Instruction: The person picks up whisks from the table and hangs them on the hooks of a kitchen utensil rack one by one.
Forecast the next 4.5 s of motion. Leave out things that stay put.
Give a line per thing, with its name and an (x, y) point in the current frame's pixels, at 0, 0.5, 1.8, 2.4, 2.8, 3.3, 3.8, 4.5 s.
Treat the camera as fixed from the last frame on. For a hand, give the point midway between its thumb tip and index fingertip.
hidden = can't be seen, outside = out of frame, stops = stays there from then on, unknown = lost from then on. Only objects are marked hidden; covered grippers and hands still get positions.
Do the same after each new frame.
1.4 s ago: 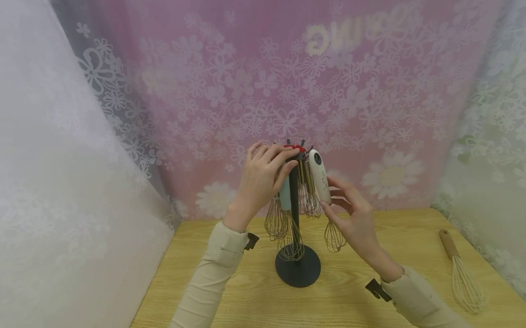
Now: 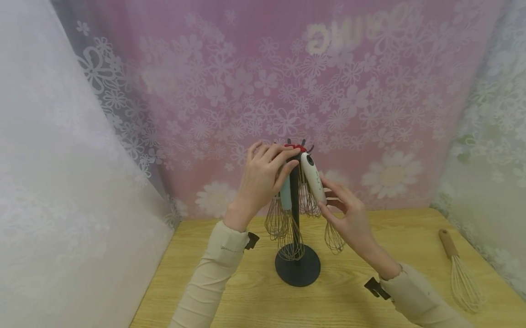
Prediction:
right hand: (324, 191) (321, 191) (333, 187) (349, 182) (357, 181) (371, 178) (390, 176) (413, 179)

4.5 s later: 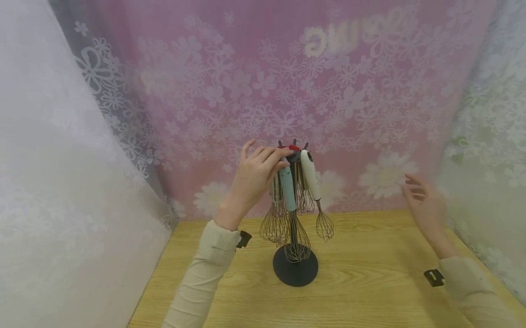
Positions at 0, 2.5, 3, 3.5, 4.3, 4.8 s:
wooden-handled whisk: hidden (450, 266) (449, 265) (448, 264) (436, 246) (429, 234)
right hand: (408, 180) (446, 233) unknown

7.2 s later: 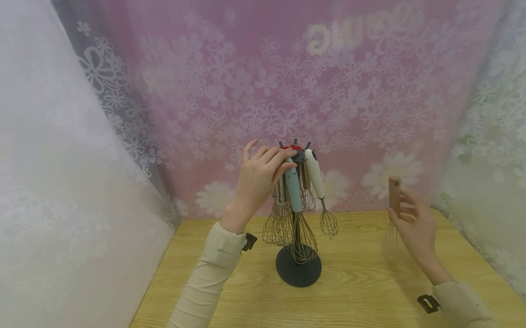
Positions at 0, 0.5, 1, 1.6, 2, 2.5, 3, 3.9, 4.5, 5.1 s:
wooden-handled whisk: (394, 214) (389, 213) (385, 212) (379, 212) (375, 211) (371, 211) (365, 211) (355, 213) (345, 211) (336, 206)
right hand: (399, 200) (394, 200) (389, 200) (384, 199) (380, 198) (376, 198) (370, 197) (359, 199) (349, 198) (338, 192)

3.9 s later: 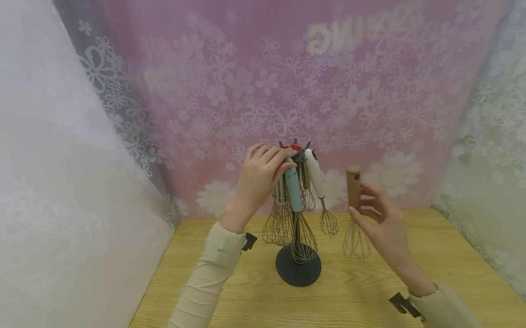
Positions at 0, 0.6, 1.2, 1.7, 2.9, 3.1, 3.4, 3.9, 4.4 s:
wooden-handled whisk: (355, 211) (345, 210) (336, 205) (328, 201) (319, 199) (318, 199) (315, 199) (313, 199) hidden
right hand: (359, 198) (349, 197) (338, 191) (331, 187) (319, 185) stops

